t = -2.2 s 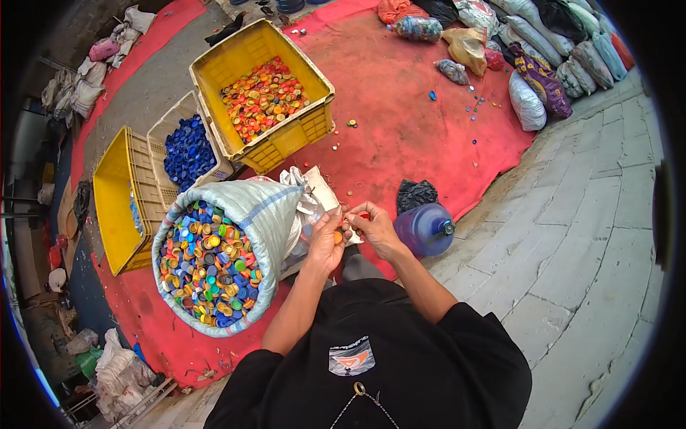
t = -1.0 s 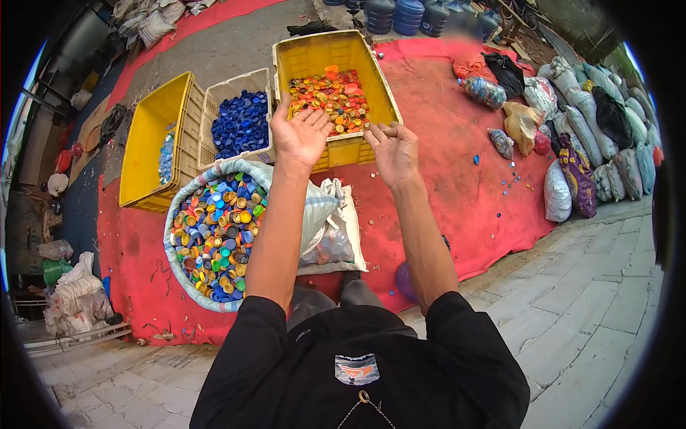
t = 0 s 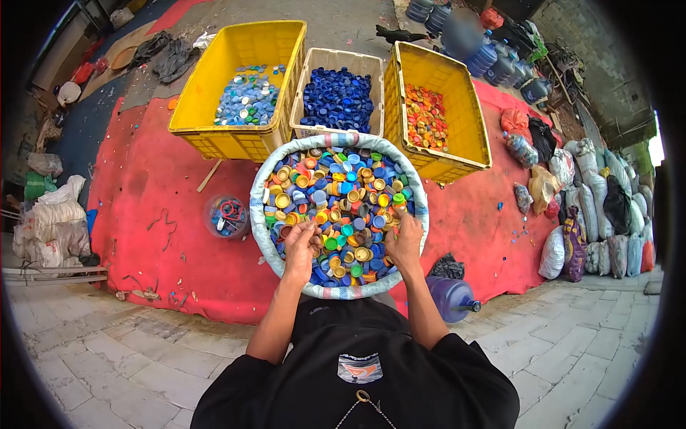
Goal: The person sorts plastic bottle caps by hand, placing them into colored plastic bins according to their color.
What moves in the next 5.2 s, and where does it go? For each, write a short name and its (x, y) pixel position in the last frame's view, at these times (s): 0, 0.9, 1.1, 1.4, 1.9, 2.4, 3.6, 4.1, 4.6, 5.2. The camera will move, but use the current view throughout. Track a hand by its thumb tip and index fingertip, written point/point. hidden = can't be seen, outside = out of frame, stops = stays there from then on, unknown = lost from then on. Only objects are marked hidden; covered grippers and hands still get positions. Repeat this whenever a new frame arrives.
light blue bottle caps: hidden (391, 229) (395, 251) (393, 256) hidden hidden hidden hidden hidden (412, 260)
light blue bottle caps: (318, 197) (318, 197) (320, 197) (319, 195) hidden hidden hidden hidden (330, 245) (333, 247)
gold bottle cap: hidden hidden hidden hidden (280, 236) (275, 258) (348, 264) (358, 252) hidden hidden
left hand: (311, 226)/(314, 224) (322, 204)/(307, 196) (328, 201)/(308, 191) (328, 196)/(312, 188) (274, 220)/(280, 222) (262, 250)/(272, 240) (346, 245)/(345, 237) (351, 245)/(353, 243) (331, 226)/(333, 228) (351, 177)/(351, 155)
right hand: (393, 230)/(396, 209) (391, 232)/(392, 221) (405, 242)/(399, 239) (398, 240)/(395, 244) (343, 215)/(346, 207) (321, 205)/(318, 194) (349, 264)/(356, 247) (358, 255)/(361, 246) (395, 236)/(398, 232) (406, 265)/(410, 246)

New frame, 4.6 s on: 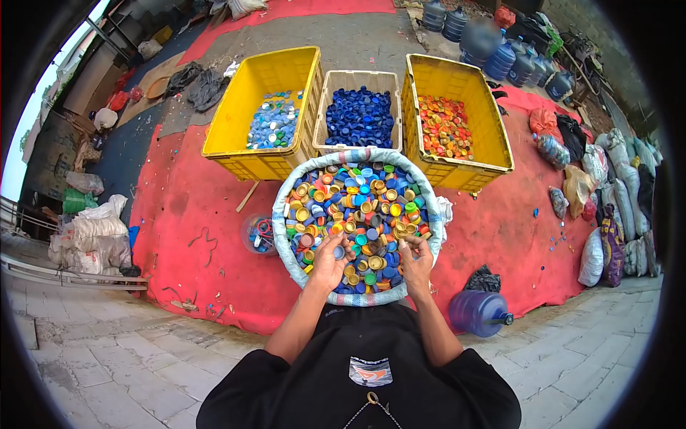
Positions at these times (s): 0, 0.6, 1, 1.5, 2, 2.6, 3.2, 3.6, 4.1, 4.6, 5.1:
light blue bottle caps: hidden (420, 266) (430, 265) (414, 253) (393, 256) (277, 169) hidden hidden hidden hidden hidden
light blue bottle caps: (339, 252) (343, 254) (346, 255) (349, 257) (353, 260) (249, 164) hidden hidden hidden hidden hidden
left hand: (340, 235)/(342, 236) (362, 188)/(361, 168) (360, 180)/(353, 170) (347, 244)/(351, 240) (348, 250)/(354, 241) (248, 169)/(252, 159) (245, 205)/(250, 197) (291, 221)/(286, 212) (337, 197)/(321, 190) (340, 193)/(322, 184) (341, 197)/(330, 191)
right hand: (401, 242)/(406, 238) (414, 271)/(418, 252) (424, 265)/(426, 256) (415, 259)/(409, 246) (397, 263)/(386, 239) (280, 178)/(274, 164) (332, 216)/(340, 201) (350, 233)/(352, 220) (380, 263)/(381, 250) (391, 264)/(392, 251) (376, 260)/(375, 246)

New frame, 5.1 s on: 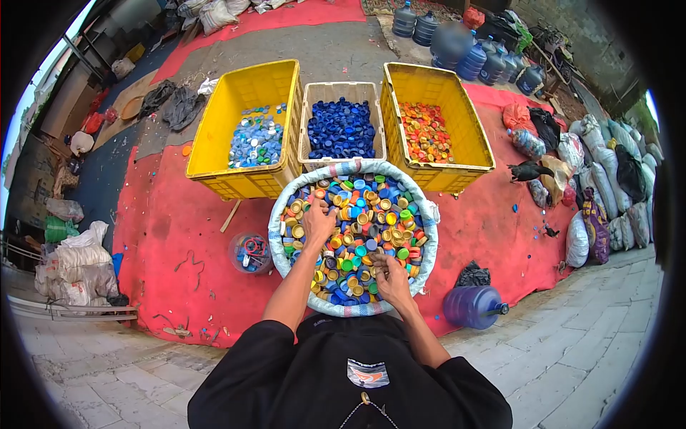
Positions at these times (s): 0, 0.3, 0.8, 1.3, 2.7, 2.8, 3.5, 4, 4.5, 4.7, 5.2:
dark blue bottle caps: hidden (332, 210) (309, 240) (282, 274) (285, 266) hidden hidden hidden hidden hidden hidden
dark blue bottle caps: hidden hidden hidden hidden (348, 220) (358, 230) (379, 274) hidden hidden hidden hidden
left hand: (337, 211)/(325, 205) (340, 212)/(329, 202) (319, 204)/(320, 213) (275, 259)/(282, 266) (299, 256)/(298, 258) (310, 251)/(307, 249) (338, 229)/(333, 211) (339, 229)/(331, 211) (343, 233)/(334, 216) (344, 256)/(344, 239) (338, 257)/(341, 255)
right hand: (380, 269)/(377, 255) (380, 270)/(376, 256) (371, 267)/(369, 255) (344, 229)/(342, 216) (357, 222)/(350, 207) (364, 233)/(357, 217) (386, 264)/(382, 256) (374, 266)/(371, 257) (358, 266)/(364, 247) (348, 270)/(348, 238) (338, 273)/(344, 245)

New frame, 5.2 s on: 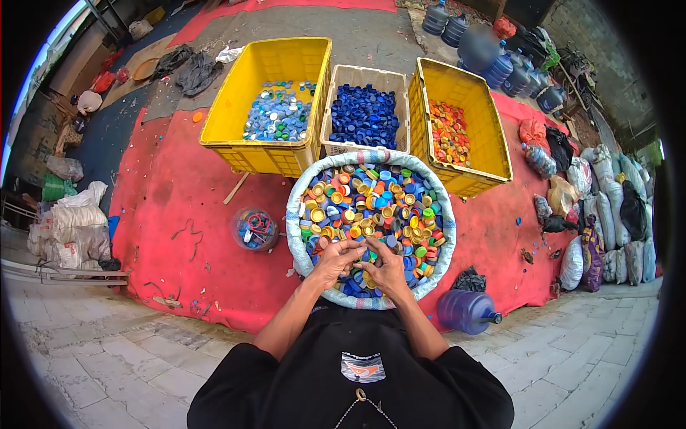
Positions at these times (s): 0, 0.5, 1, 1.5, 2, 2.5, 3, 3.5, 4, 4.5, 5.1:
dark blue bottle caps: hidden hidden hidden (394, 232) (363, 249) (351, 246) (348, 173) hidden hidden hidden hidden
dark blue bottle caps: hidden hidden (427, 274) (425, 274) (422, 274) (406, 268) (388, 183) hidden hidden hidden hidden
left hand: (363, 248)/(364, 246) (354, 251)/(349, 246) (389, 250)/(393, 232) (394, 237)/(395, 233) (366, 233)/(375, 235) (345, 226)/(361, 230) (334, 155)/(354, 161) (297, 160)/(310, 161) (311, 223)/(312, 222) (296, 240)/(297, 240) (324, 232)/(324, 232)
right hand: (360, 265)/(370, 237) (383, 245)/(384, 235) (449, 261)/(436, 253) (425, 273)/(427, 276) (410, 269)/(418, 263) (422, 252)/(406, 244) (401, 175)/(385, 168) (425, 179)/(425, 169) (354, 211)/(361, 201) (331, 199)/(342, 189) (372, 210)/(377, 203)

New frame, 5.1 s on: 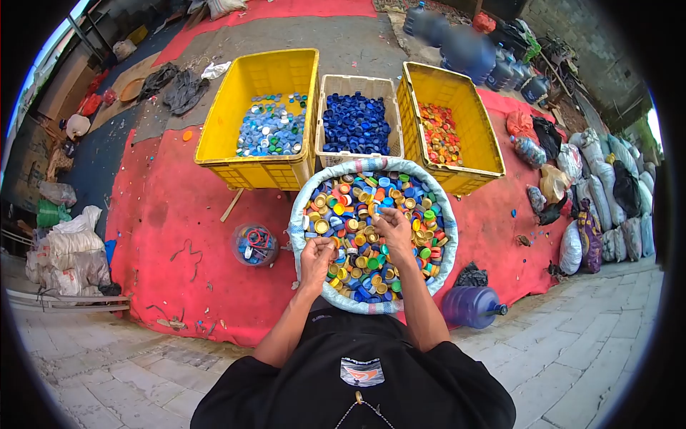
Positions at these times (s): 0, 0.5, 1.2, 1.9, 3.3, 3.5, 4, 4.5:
gold bottle caps: hidden hidden (341, 234) hidden hidden hidden (408, 240) (434, 231)
gold bottle caps: hidden hidden (395, 259) hidden (408, 270) (409, 272) (430, 283) (456, 262)
left hand: (332, 243)/(331, 242) (353, 233)/(354, 210) (334, 225)/(341, 220) (318, 254)/(320, 248) (389, 222)/(392, 209) (389, 220)/(391, 212) (414, 234)/(417, 230) (433, 216)/(441, 221)
right hand: (376, 217)/(380, 210) (419, 271)/(411, 271) (392, 260)/(396, 267) (367, 237)/(377, 221) (412, 276)/(415, 267) (412, 277)/(416, 269) (441, 275)/(430, 263) (468, 256)/(462, 246)

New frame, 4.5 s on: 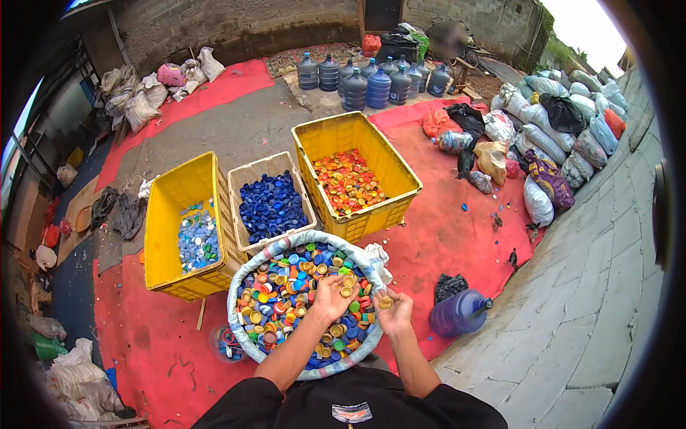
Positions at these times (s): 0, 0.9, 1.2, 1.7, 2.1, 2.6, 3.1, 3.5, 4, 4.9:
blue bottle cap: hidden hidden hidden hidden (333, 293) (332, 315) (362, 324) (365, 321) hidden hidden
blue bottle cap: hidden hidden hidden hidden hidden hidden (316, 260) (316, 259) (241, 311) (250, 371)
left hand: (338, 274)/(351, 274) (252, 300)/(262, 303) (266, 340)/(271, 338) (271, 343)/(275, 341) (272, 338)/(274, 337) (291, 300)/(284, 295) (323, 263)/(312, 249) (322, 261)/(313, 250) (231, 303)/(239, 299) (240, 359)/(244, 358)
right hand: (393, 292)/(385, 286) (344, 295)/(344, 281) (331, 294)/(327, 273) (329, 293)/(321, 273) (336, 291)/(331, 285) (339, 303)/(333, 303) (367, 315)/(361, 312) (370, 311)/(364, 308) (324, 308)/(326, 305) (261, 321)/(252, 315)

